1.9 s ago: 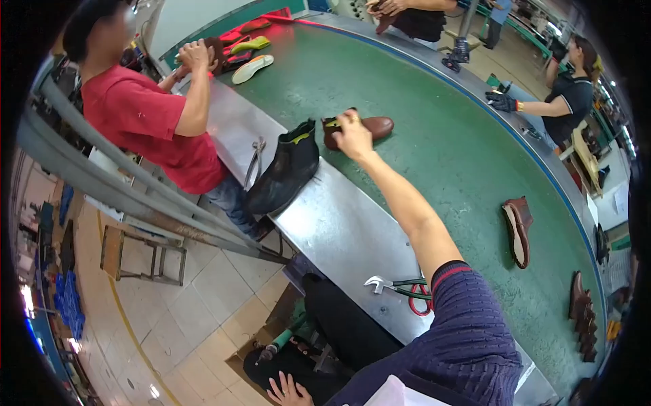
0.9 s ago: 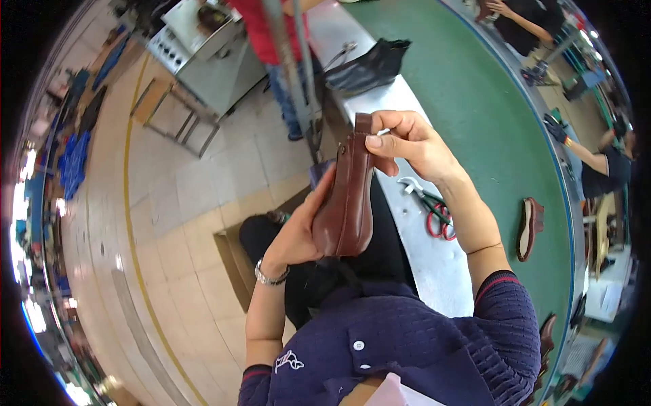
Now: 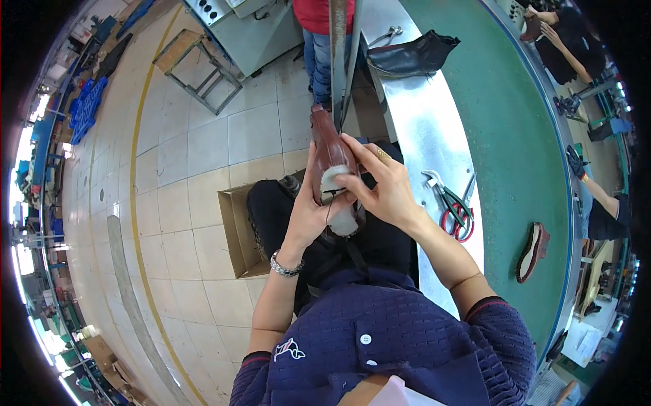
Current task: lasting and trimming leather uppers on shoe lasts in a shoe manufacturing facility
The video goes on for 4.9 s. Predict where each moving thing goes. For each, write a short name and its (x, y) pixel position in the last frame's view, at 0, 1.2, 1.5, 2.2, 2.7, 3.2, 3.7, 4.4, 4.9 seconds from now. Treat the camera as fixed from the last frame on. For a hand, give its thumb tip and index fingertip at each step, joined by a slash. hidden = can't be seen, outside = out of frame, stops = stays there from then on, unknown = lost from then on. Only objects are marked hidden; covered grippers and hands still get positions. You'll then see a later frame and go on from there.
brown leather boot upper on a last: (334, 173) (451, 110) (462, 140) (460, 152) (448, 123) (431, 115) (422, 107) (436, 114) (435, 121)
left hand: (356, 201)/(315, 144) (455, 145)/(443, 89) (454, 186)/(452, 116) (471, 151)/(462, 136) (441, 133)/(427, 91) (419, 150)/(430, 100) (413, 145)/(415, 95) (430, 156)/(427, 111) (434, 140)/(408, 91)
right hand: (337, 185)/(348, 135) (469, 150)/(464, 124) (477, 150)/(472, 137) (481, 172)/(479, 152) (451, 128)/(468, 140) (425, 152)/(450, 106) (422, 141)/(442, 97) (437, 131)/(438, 114) (445, 146)/(445, 119)

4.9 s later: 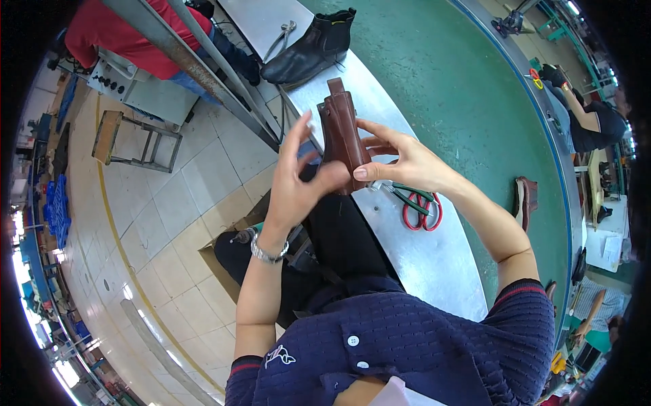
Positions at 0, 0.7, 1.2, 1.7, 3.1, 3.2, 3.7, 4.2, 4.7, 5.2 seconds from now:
brown leather boot upper on a last: (343, 140) (345, 142) (355, 155) (342, 137) (241, 270) (240, 291) (258, 268) (262, 262) (252, 269) (253, 266)
green-handled lasting pliers: (405, 193) (405, 193) (405, 193) hidden (391, 184) (395, 180) (400, 178) (303, 243) (276, 244) (275, 243)
black tie string: hidden hidden hidden hidden (218, 274) (212, 290) (235, 249) (243, 245) (242, 253) (243, 253)
left hand: (345, 170)/(303, 114) (355, 126)/(337, 113) (360, 134)/(346, 127) (327, 103)/(331, 108) (224, 277)/(235, 261) (220, 294)/(232, 278) (235, 262)/(241, 246) (219, 254)/(220, 238) (223, 236)/(222, 228) (230, 243)/(223, 227)
right hand: (360, 175)/(361, 122) (359, 182)/(360, 153) (367, 186)/(367, 166) (343, 187)/(359, 127) (388, 203)/(393, 173) (399, 203)/(402, 178) (392, 181)/(389, 180) (277, 269)/(272, 235) (248, 259)/(248, 232) (249, 260)/(243, 230)

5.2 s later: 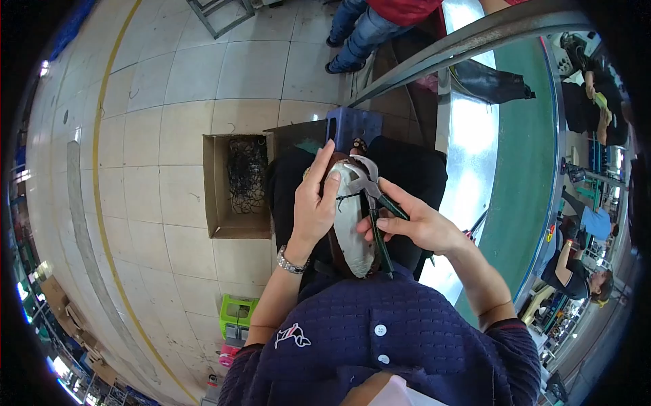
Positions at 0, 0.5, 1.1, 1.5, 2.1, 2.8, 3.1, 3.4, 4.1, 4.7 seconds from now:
brown leather boot upper on a last: (352, 218) (352, 217) (352, 214) (353, 216) (354, 219) (353, 224) (354, 223) (355, 221) (348, 222) (406, 187)
green-handled lasting pliers: (373, 205) (379, 203) (373, 200) (372, 202) (372, 192) (374, 194) (382, 193) (363, 172) (349, 176) (480, 228)
black tie string: (347, 197) (347, 199) (347, 203) (347, 203) (350, 200) (348, 197) (349, 195) (349, 193) (340, 188) (392, 227)
left hand: (339, 176)/(336, 151) (341, 123)/(369, 159) (334, 135)/(361, 170) (331, 138)/(360, 169) (337, 183)/(337, 165) (325, 188)/(338, 170) (326, 183)/(337, 167) (327, 182)/(336, 163) (324, 180)/(301, 148) (403, 252)/(381, 167)
right hand: (379, 217)/(369, 176) (378, 216)/(371, 171) (373, 221)/(370, 174) (374, 222)/(374, 178) (387, 216)/(377, 172) (387, 216)/(378, 172) (394, 214)/(382, 166) (377, 186)/(371, 138) (368, 194)/(350, 151) (437, 264)/(456, 210)

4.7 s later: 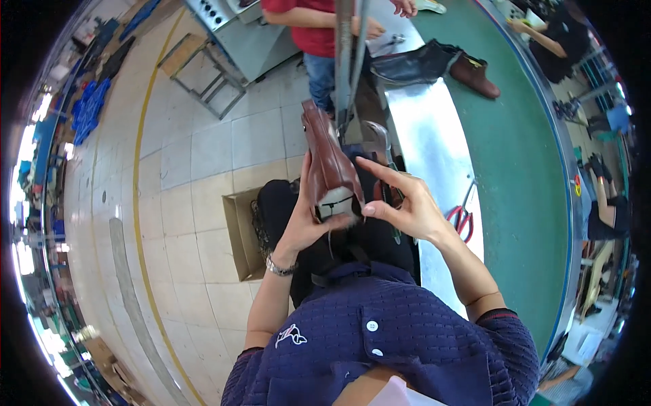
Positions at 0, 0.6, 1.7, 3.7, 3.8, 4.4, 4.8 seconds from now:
brown leather boot upper on a last: (331, 167) (370, 163) (372, 225) (366, 221) (364, 221) (283, 232) (302, 219)
green-handled lasting pliers: (382, 162) (416, 169) (417, 234) (438, 189) stops
black tie string: (334, 204) hidden hidden hidden hidden (265, 210) (286, 191)
left hand: (348, 221)/(312, 162) (366, 206)/(352, 130) (358, 235)/(358, 178) (355, 236)/(348, 180) (355, 238)/(346, 180) (276, 226)/(282, 219) (295, 218)/(292, 212)
right hand: (365, 214)/(365, 162) (386, 217)/(396, 167) (390, 263)/(394, 235) (407, 187)/(384, 180) (406, 191)/(383, 182) (451, 222)/(465, 209) (450, 221)/(464, 209)

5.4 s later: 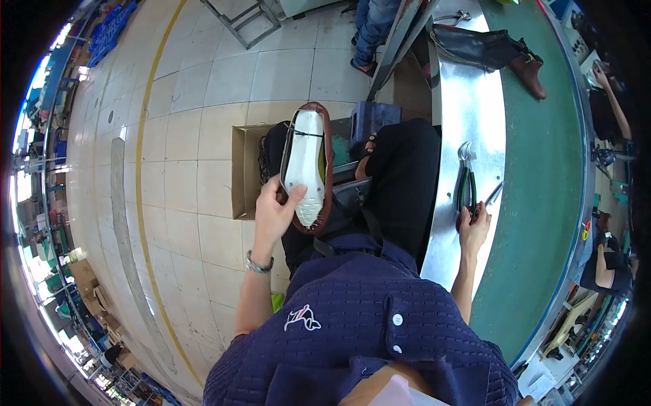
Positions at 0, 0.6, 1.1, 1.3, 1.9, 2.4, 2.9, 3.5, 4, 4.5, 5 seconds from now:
brown leather boot upper on a last: (307, 167) (307, 169) (315, 170) (317, 170) (323, 165) (321, 167) (321, 167) (355, 146) (369, 111) (355, 113) (358, 115)
green-handled lasting pliers: (466, 180) (466, 180) (466, 180) (466, 180) (466, 180) (466, 180) (466, 170) (464, 188) (435, 162) (405, 129) (392, 125)
red-handled scissors: (484, 206) (479, 213) (485, 227) (380, 206) (341, 193) (481, 180) (494, 184) stops
black tie string: (305, 133) (302, 135) (315, 135) (314, 135) (310, 134) (276, 146) hidden hidden hidden hidden hidden
left hand: (290, 182)/(289, 186) (281, 190)/(289, 189) (308, 137)/(303, 125) (300, 138)/(298, 135) (302, 138)/(301, 141) (254, 154)/(257, 152) (247, 164)/(233, 163) (369, 164)/(357, 150) (386, 84)/(378, 79) (372, 140)/(357, 76) (371, 137)/(368, 92)
right hand: (465, 208)/(481, 203) (469, 222)/(484, 222) (479, 241)/(474, 235) (411, 227)/(378, 223) (348, 197)/(356, 228) (474, 186)/(487, 187) (465, 172)/(481, 166) (468, 175)/(469, 170) (429, 159)/(437, 136) (390, 130)/(390, 101) (393, 141)/(399, 106)

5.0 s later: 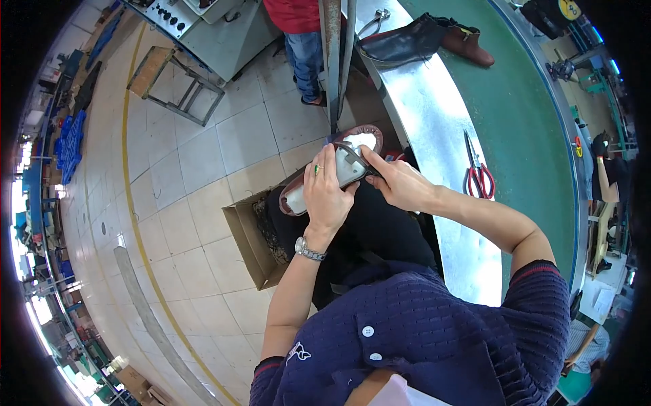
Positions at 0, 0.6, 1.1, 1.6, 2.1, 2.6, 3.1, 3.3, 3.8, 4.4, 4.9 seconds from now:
green-handled lasting pliers: (364, 164) (343, 111) (349, 145) (395, 170) (390, 162) (358, 122) (365, 133) (349, 124) (361, 189) (347, 182) (334, 166)
left hand: (351, 183)/(331, 146) (354, 179)/(334, 149) (351, 177)/(333, 153) (361, 176)/(331, 126) (363, 174)/(342, 131) (362, 172)/(338, 143) (364, 170)/(341, 145) (366, 169)/(341, 146) (317, 165)/(307, 143) (325, 188)/(312, 161) (327, 186)/(317, 160)
right hand: (371, 181)/(363, 145) (366, 153)/(349, 119) (364, 160)/(344, 124) (385, 169)/(372, 151) (378, 161)/(373, 143) (375, 143)/(359, 106) (378, 142)/(369, 111) (371, 146)/(360, 110) (355, 190)/(346, 176) (365, 176)/(344, 149) (360, 157)/(343, 122)

